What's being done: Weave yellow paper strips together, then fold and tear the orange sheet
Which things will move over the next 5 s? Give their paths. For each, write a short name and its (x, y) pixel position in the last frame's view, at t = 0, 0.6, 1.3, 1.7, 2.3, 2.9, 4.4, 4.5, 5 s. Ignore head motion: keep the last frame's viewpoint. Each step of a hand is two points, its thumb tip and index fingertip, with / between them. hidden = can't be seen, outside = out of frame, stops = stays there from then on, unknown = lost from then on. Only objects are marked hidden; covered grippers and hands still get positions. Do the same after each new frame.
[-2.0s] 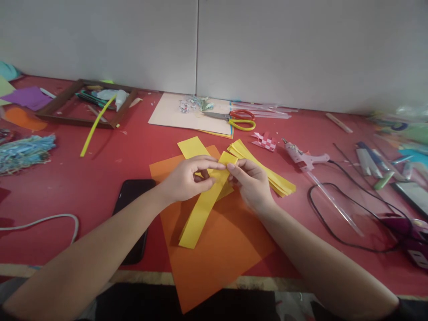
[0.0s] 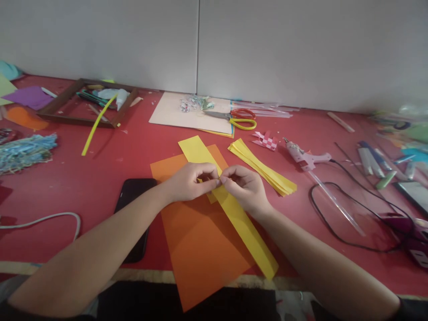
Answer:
creased yellow paper strip: (239, 218) (226, 194) (213, 178) (204, 164) (199, 160) (222, 202) (229, 209) (230, 209) (235, 204)
left hand: (224, 184)/(214, 186) (211, 156)/(204, 164) (221, 167)/(217, 166) (213, 154)/(208, 156) (200, 147)/(195, 153) (216, 175)/(205, 164) (217, 166)/(219, 157) (218, 168)/(219, 158) (221, 169)/(208, 173)
right hand: (220, 179)/(223, 181) (224, 177)/(226, 179) (223, 178)/(226, 179) (223, 177)/(225, 178) (230, 167)/(230, 171) (222, 179)/(229, 186) (219, 176)/(223, 168) (218, 178)/(222, 168) (220, 173)/(225, 174)

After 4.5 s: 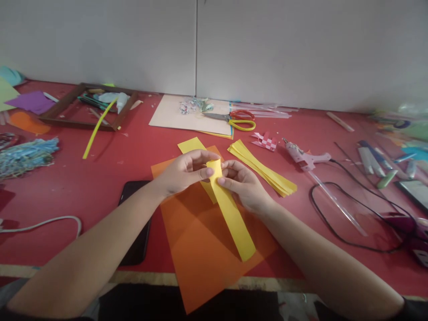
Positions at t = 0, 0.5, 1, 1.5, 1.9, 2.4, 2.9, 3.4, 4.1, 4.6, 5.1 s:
creased yellow paper strip: (230, 210) (235, 205) (221, 219) (225, 228) (214, 232) (216, 236) (219, 232) (220, 233) (222, 224) (220, 227) (225, 225)
left hand: (217, 169)/(219, 160) (220, 171)/(208, 175) (220, 173)/(213, 175) (219, 175)/(214, 178) (217, 173)/(211, 179) (214, 174)/(212, 179) (217, 172)/(215, 178) (217, 171)/(213, 176) (220, 172)/(210, 178) (217, 171)/(207, 175) (216, 167)/(207, 174)
right hand: (218, 179)/(222, 169) (220, 174)/(225, 175) (219, 175)/(220, 174) (220, 173)/(222, 175) (217, 177)/(220, 179) (218, 178)/(220, 180) (220, 176)/(222, 178) (221, 174)/(223, 180) (226, 168)/(234, 180) (224, 171)/(228, 179) (226, 169)/(235, 180)

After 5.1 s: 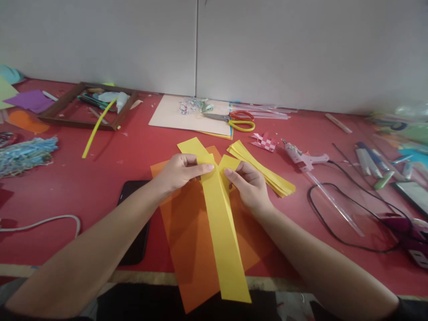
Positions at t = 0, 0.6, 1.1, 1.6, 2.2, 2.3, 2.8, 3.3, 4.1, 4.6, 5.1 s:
creased yellow paper strip: (223, 225) (213, 204) (215, 204) (213, 199) (215, 191) (215, 190) (217, 191) (216, 188) (219, 185) stops
left hand: (215, 167)/(206, 174) (219, 174)/(218, 175) (218, 172)/(211, 178) (219, 178)/(216, 178) (220, 175)/(222, 171) (220, 175)/(222, 170) (221, 176)/(224, 170) (220, 174)/(222, 167) (219, 177)/(223, 170) (218, 175)/(223, 168) (220, 177)/(224, 174)
right hand: (225, 169)/(234, 180) (223, 171)/(226, 174) (223, 171)/(224, 172) (226, 168)/(225, 168) (222, 173)/(219, 167) (222, 173)/(219, 166) (224, 169)/(220, 163) (222, 173)/(217, 167) (223, 171)/(218, 167) stops

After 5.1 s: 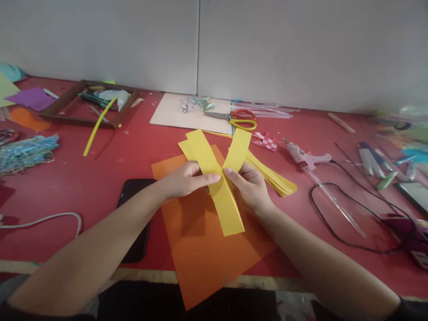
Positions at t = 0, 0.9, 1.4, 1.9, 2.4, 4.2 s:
creased yellow paper strip: (221, 185) (220, 181) (220, 180) (221, 178) (221, 178) (228, 174)
right hand: (226, 168)/(222, 163) (227, 169)/(220, 165) (222, 174)/(218, 172) (224, 171)/(221, 167) (223, 173)/(218, 168) (229, 167)/(226, 164)

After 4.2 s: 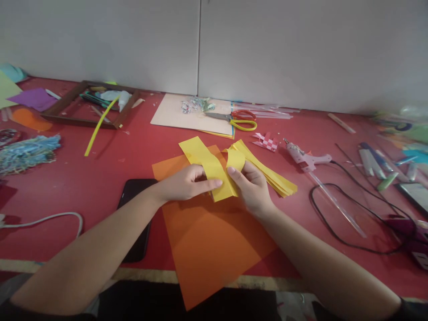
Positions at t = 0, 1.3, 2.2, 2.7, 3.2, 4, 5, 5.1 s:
creased yellow paper strip: (229, 175) (235, 163) (238, 161) (242, 159) (220, 172) (224, 169) (226, 176) (227, 176)
torn yellow paper strip: hidden (212, 166) (214, 166) (211, 173) (216, 190) stops
wide flat yellow paper piece: (194, 152) (194, 152) (194, 152) (199, 165) (205, 189) stops
orange paper sheet: (213, 227) (213, 227) (213, 227) (208, 236) (206, 242) stops
right hand: (230, 167)/(226, 164) (236, 161)/(239, 170) (239, 161)/(242, 169) (245, 157)/(248, 166) (229, 172)/(233, 187) (232, 170)/(235, 157) (220, 180)/(218, 179) (221, 179)/(216, 179)

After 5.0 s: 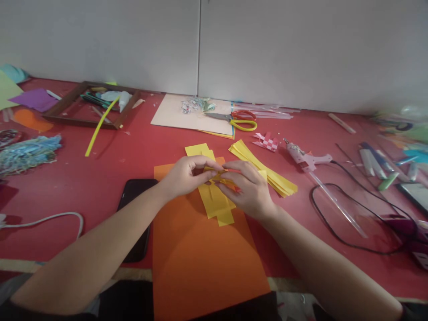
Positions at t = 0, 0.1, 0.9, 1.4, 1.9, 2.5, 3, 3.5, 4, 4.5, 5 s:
creased yellow paper strip: (226, 176) (227, 176) (228, 176) (229, 180) (226, 176) (264, 160) (270, 165) (268, 165) (266, 164) (268, 165) (276, 162)
left hand: (218, 171)/(221, 170) (219, 170)/(222, 169) (213, 170)/(218, 168) (208, 169)/(218, 174) (219, 173)/(217, 172) (218, 166)/(213, 158) (223, 172)/(220, 165) (223, 172)/(216, 163) (221, 172)/(216, 166) (219, 176)/(215, 170) (212, 161)/(195, 156)
right hand: (221, 180)/(218, 179) (221, 179)/(216, 179) (218, 182)/(217, 174) (219, 179)/(219, 177) (224, 174)/(221, 176) (216, 175)/(215, 175) (225, 168)/(224, 173) (224, 168)/(223, 171) (224, 167)/(224, 174) (220, 171)/(222, 177) (235, 158)/(234, 166)

